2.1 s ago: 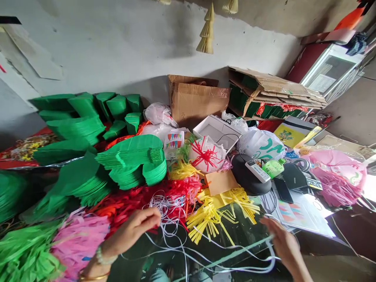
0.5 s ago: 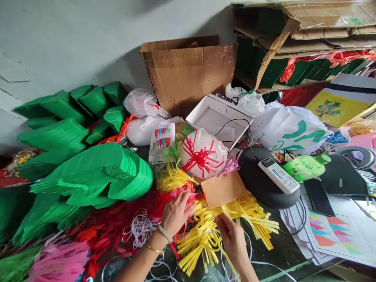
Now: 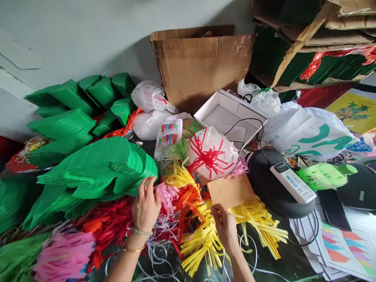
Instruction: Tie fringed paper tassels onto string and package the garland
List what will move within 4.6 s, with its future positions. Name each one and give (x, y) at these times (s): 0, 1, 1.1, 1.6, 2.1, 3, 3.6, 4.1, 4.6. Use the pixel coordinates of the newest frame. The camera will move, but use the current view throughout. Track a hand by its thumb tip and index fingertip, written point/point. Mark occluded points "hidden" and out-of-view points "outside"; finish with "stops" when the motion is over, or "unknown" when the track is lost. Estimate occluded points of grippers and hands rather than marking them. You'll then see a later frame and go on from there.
white string: (160, 239) (118, 269) (112, 277) outside outside outside outside outside outside
orange fringed tassel: (188, 204) outside outside outside outside outside outside outside outside
left hand: (158, 189)/(156, 179) (181, 257)/(189, 257) (168, 260)/(181, 254) (120, 279)/(139, 243) unknown
right hand: (214, 207)/(212, 213) (182, 273)/(179, 273) outside outside outside outside outside outside outside

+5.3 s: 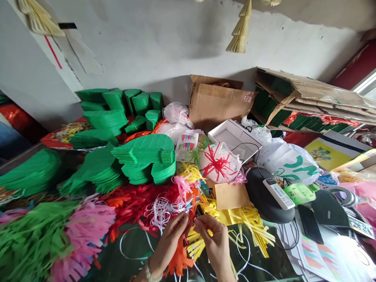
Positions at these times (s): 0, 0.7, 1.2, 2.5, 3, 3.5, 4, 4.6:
white string: (161, 213) (161, 213) (160, 213) (167, 214) (166, 213) (167, 218) (170, 219) (173, 223)
orange fringed tassel: (180, 257) (183, 233) (182, 233) (187, 259) (195, 260) (198, 274) (203, 275) (241, 270)
left hand: (188, 218)/(187, 217) (193, 225)/(195, 230) (193, 226)/(197, 226) (196, 232)/(198, 238) (199, 235)/(202, 241) (199, 234)/(199, 239) (203, 241)/(203, 245) (167, 210)/(167, 212)
right hand: (196, 220)/(193, 226) (197, 225)/(192, 221) (197, 228)/(193, 223) (202, 236)/(199, 226) (203, 240)/(200, 227) (202, 239)/(197, 237) (205, 244)/(201, 246) (236, 236)/(235, 233)

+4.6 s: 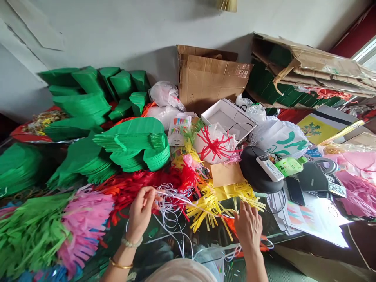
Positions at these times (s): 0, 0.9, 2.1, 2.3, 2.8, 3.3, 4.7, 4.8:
white string: (170, 204) (169, 192) (164, 190) stops
orange fringed tassel: (235, 235) (241, 225) stops
left hand: (162, 193)/(163, 195) (187, 184)/(190, 184) (184, 188)/(184, 196) (186, 190)/(186, 199) (183, 187)/(182, 197) (184, 189)/(183, 196) (186, 191)/(189, 195) (186, 192)/(188, 196)
right hand: (230, 208)/(229, 206) (207, 192)/(206, 199) (187, 189)/(188, 191) (189, 189)/(188, 193) (195, 190)/(189, 185) (190, 195)/(185, 181) (193, 199)/(187, 185) (192, 198)/(188, 184)

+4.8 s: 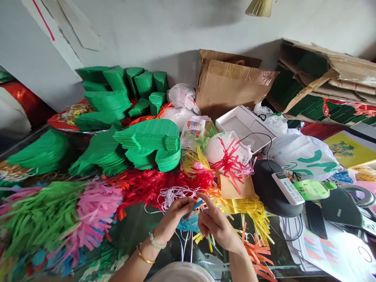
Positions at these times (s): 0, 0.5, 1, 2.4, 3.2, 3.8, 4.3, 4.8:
white string: (173, 197) (173, 198) (173, 198) (173, 199) (172, 199) (171, 198) (184, 205) (177, 207)
orange fringed tassel: (256, 254) (256, 254) (256, 254) (256, 254) (256, 254) (256, 254) (256, 254) (225, 255)
blue fringed tassel: (190, 222) (190, 220) (190, 219) (195, 232) (193, 227) (195, 222) (197, 235) (213, 237)
left hand: (195, 204)/(197, 207) (196, 207)/(199, 209) (196, 207)/(198, 209) (194, 201)/(194, 208) (195, 205)/(196, 209) (196, 209)/(198, 210) (163, 187)/(165, 189) (96, 180)/(95, 182)
right hand: (202, 213)/(197, 194) (200, 211)/(196, 194) (201, 212)/(196, 194) (201, 207)/(202, 217) (202, 205)/(202, 212) (204, 210)/(202, 212) (208, 219)/(207, 227) (230, 214)/(233, 223)

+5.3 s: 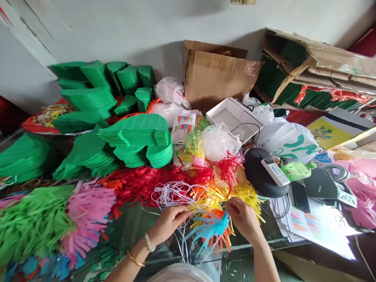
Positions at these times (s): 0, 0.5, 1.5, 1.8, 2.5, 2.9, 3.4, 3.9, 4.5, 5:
white string: (175, 196) (173, 200) (183, 190) (192, 186) (190, 185) (184, 189) (180, 190) (181, 189) (177, 188) (176, 189)
orange fringed tassel: (216, 233) (227, 197) (238, 197) stops
blue fringed tassel: (210, 227) (230, 211) (244, 207) stops
red fringed tassel: (230, 167) (230, 167) (230, 167) (229, 164) (214, 206) (208, 213) (205, 216) (207, 210) (201, 221) (201, 223)
left hand: (191, 214)/(191, 220) (151, 204)/(152, 205) (221, 191)/(218, 195) (229, 176)/(230, 180) (218, 181)/(216, 186) (215, 189)/(211, 191) (211, 190)/(210, 187) (213, 194)/(214, 198) (210, 200)/(214, 202) (198, 194)/(200, 196)
right hand: (228, 205)/(228, 211) (245, 197)/(240, 194) (227, 198)/(223, 202) (248, 194)/(244, 198) (225, 186)/(221, 190) (217, 190)/(215, 196) (214, 193)/(211, 192) (217, 194)/(215, 195) (212, 203)/(212, 205) (212, 206)/(211, 211)

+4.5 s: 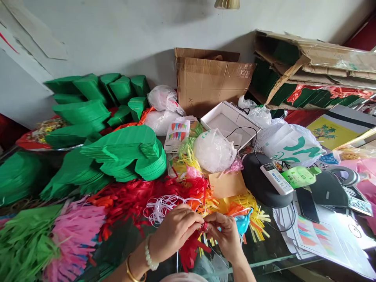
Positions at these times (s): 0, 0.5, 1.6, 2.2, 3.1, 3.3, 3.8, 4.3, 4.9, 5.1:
white string: (163, 209) (162, 209) (180, 210) (175, 232) (157, 211) stops
red fringed tassel: (192, 247) (193, 246) (204, 250) stops
pink fringed tassel: (193, 173) (193, 173) (193, 173) (179, 210) (188, 230) (193, 220) (194, 217) (195, 216) (194, 220) (195, 217)
left hand: (200, 223)/(204, 225) (186, 216)/(189, 217) (191, 165)/(188, 170) (180, 192)/(183, 191) (193, 208)/(197, 206) (195, 207)/(198, 206) (195, 207)/(197, 207) (192, 208)/(196, 209) (193, 212)/(198, 209) (195, 214)/(200, 211)
right hand: (202, 225)/(203, 227) (204, 228)/(203, 233) (212, 208)/(212, 215) (201, 202)/(200, 207) (203, 203)/(200, 207) (201, 204)/(200, 207) (200, 207)/(199, 208) (200, 207)/(196, 207) (197, 211)/(196, 213) (204, 204)/(199, 206)

